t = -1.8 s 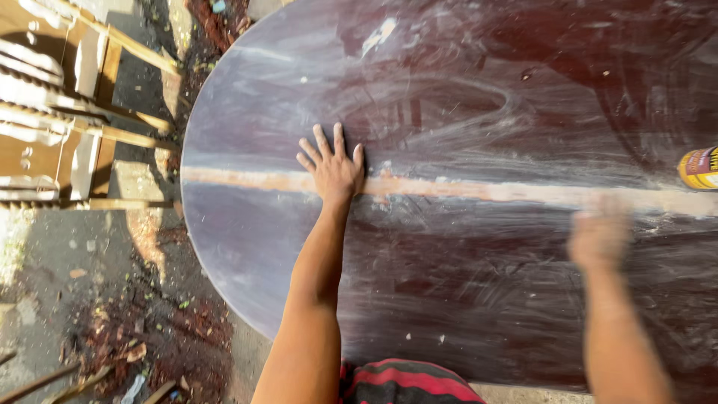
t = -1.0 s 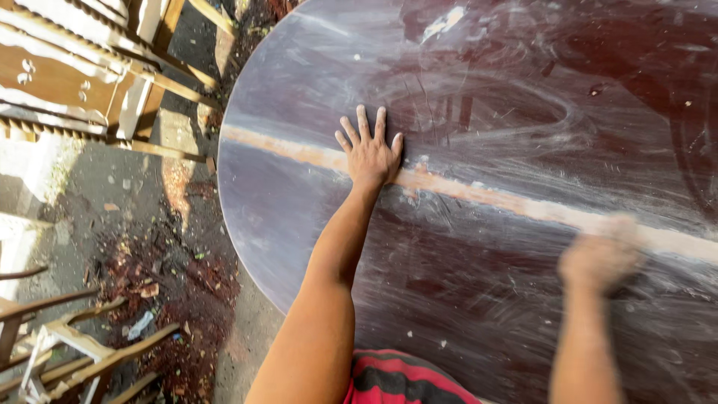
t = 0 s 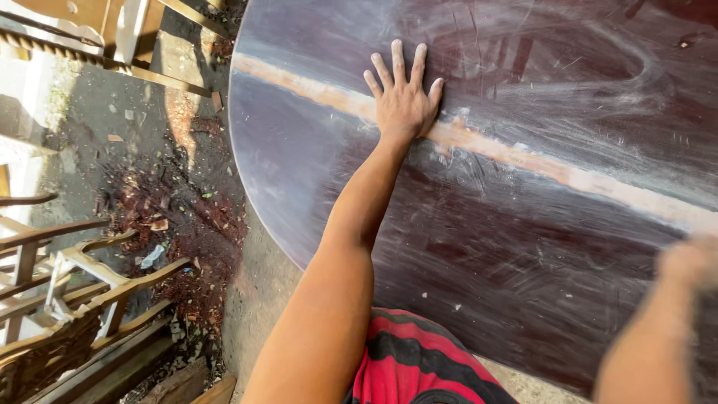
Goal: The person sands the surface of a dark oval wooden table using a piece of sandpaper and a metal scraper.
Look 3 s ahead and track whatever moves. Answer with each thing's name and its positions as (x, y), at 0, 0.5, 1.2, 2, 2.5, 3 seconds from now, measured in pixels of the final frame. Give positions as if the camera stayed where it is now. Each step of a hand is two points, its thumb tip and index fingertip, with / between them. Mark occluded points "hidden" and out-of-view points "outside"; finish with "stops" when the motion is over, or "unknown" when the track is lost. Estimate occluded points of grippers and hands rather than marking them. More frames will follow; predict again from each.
folded piece of sandpaper: (649, 216) (656, 239) outside (707, 229) hidden hidden
left hand: (441, 78)/(421, 41) (447, 77)/(424, 38) (527, 140)/(507, 96) (569, 142)/(555, 98) stops
right hand: (639, 204)/(662, 191) (613, 240)/(634, 235) outside (698, 242)/(710, 229) unknown

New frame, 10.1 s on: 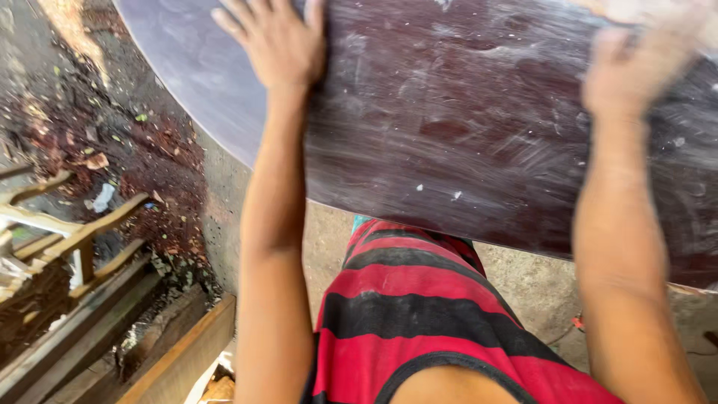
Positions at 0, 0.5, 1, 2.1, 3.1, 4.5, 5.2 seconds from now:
folded piece of sandpaper: hidden hidden hidden hidden hidden (574, 16) (517, 83)

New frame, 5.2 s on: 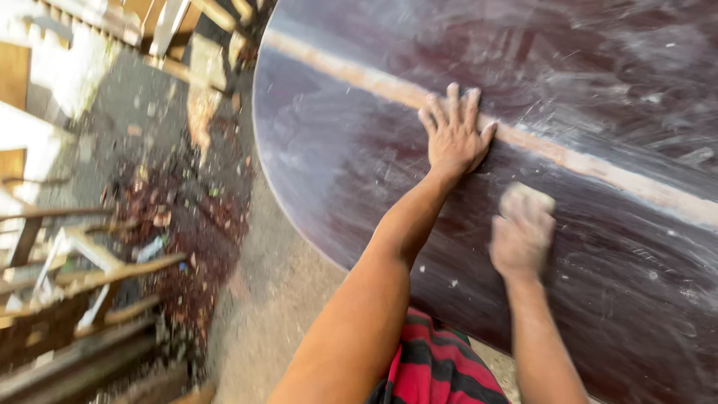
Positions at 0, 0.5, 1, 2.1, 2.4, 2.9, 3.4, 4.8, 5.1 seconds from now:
folded piece of sandpaper: (528, 201) (525, 230) (611, 286) (477, 275) (445, 272) (665, 395) outside outside outside
left hand: (494, 122)/(474, 87) (495, 121)/(473, 86) (497, 121)/(477, 84) (415, 164)/(402, 132) (373, 166)/(365, 136) (310, 206)/(278, 198) (389, 290)/(356, 268) (555, 381)/(575, 331) (578, 385)/(564, 341)
right hand: (511, 224)/(526, 204) (509, 246)/(537, 227) (570, 286)/(589, 284) unknown

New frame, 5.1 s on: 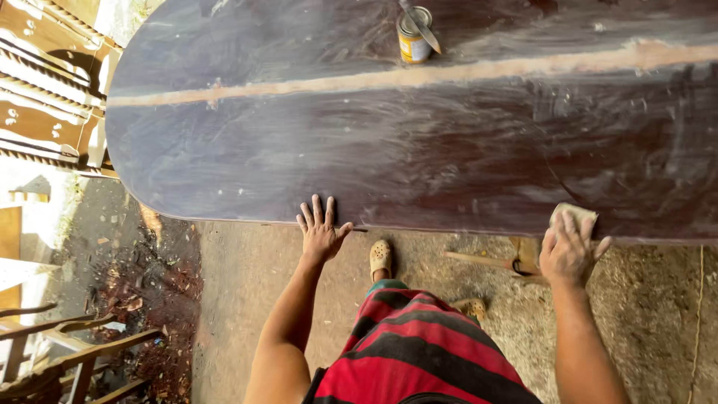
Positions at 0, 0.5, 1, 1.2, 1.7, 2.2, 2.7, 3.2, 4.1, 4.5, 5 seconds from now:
folded piece of sandpaper: (576, 220) (615, 211) (555, 310) (533, 345) (578, 361) (626, 378) (669, 311) outside (630, 205) outside outside
small yellow tin can: (414, 36) (414, 36) (414, 36) (414, 36) (407, 57) (417, 196) (421, 173) (446, 136) (443, 141) stops
metal scraper blade: (422, 27) (422, 27) (422, 27) (422, 27) (423, 69) (442, 207) (448, 175) (473, 141) (460, 138) stops
left hand: (352, 224)/(328, 196) (400, 187)/(389, 160) (415, 56)/outside (416, 55)/(435, 7) (426, 76)/(422, 33) (433, 201)/(427, 165) (437, 170)/(426, 138) (457, 136)/(455, 104) (427, 180)/(396, 175) (427, 184)/(397, 178) (427, 178)/(397, 171)
right hand: (545, 232)/(553, 219) (584, 222)/(591, 209) (576, 283)/(584, 274) (550, 333)/(549, 338) (578, 291)/(562, 294) (633, 340)/(618, 342) (701, 300)/(683, 293) outside (628, 212)/(622, 211) (693, 202)/(687, 205) outside

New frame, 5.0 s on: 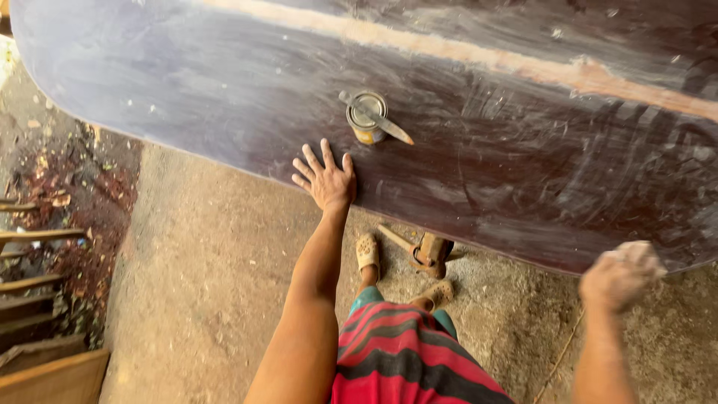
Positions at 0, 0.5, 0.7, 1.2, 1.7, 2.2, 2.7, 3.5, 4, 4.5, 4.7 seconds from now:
folded piece of sandpaper: (639, 258) (655, 274) (510, 246) (528, 245) (636, 268) (626, 261) (645, 248) (580, 235) (547, 225) (548, 222) (691, 241)
left hand: (346, 156)/(321, 141) (344, 165)/(318, 150) (344, 167)/(318, 152) (345, 161)/(320, 147) (400, 287)/(385, 259) (509, 380)/(518, 345) (524, 304)/(535, 286) (361, 161)/(335, 143) (361, 163)/(335, 145) stops
right hand: (608, 247)/(610, 243) (603, 260)/(592, 271) (505, 255)/(501, 250) (518, 248)/(514, 236) (613, 267)/(609, 260) (601, 253)/(607, 240) (594, 242)/(606, 232) (585, 235)/(581, 238) (537, 225)/(529, 232) (542, 229)/(543, 223) (642, 249)/(643, 242)

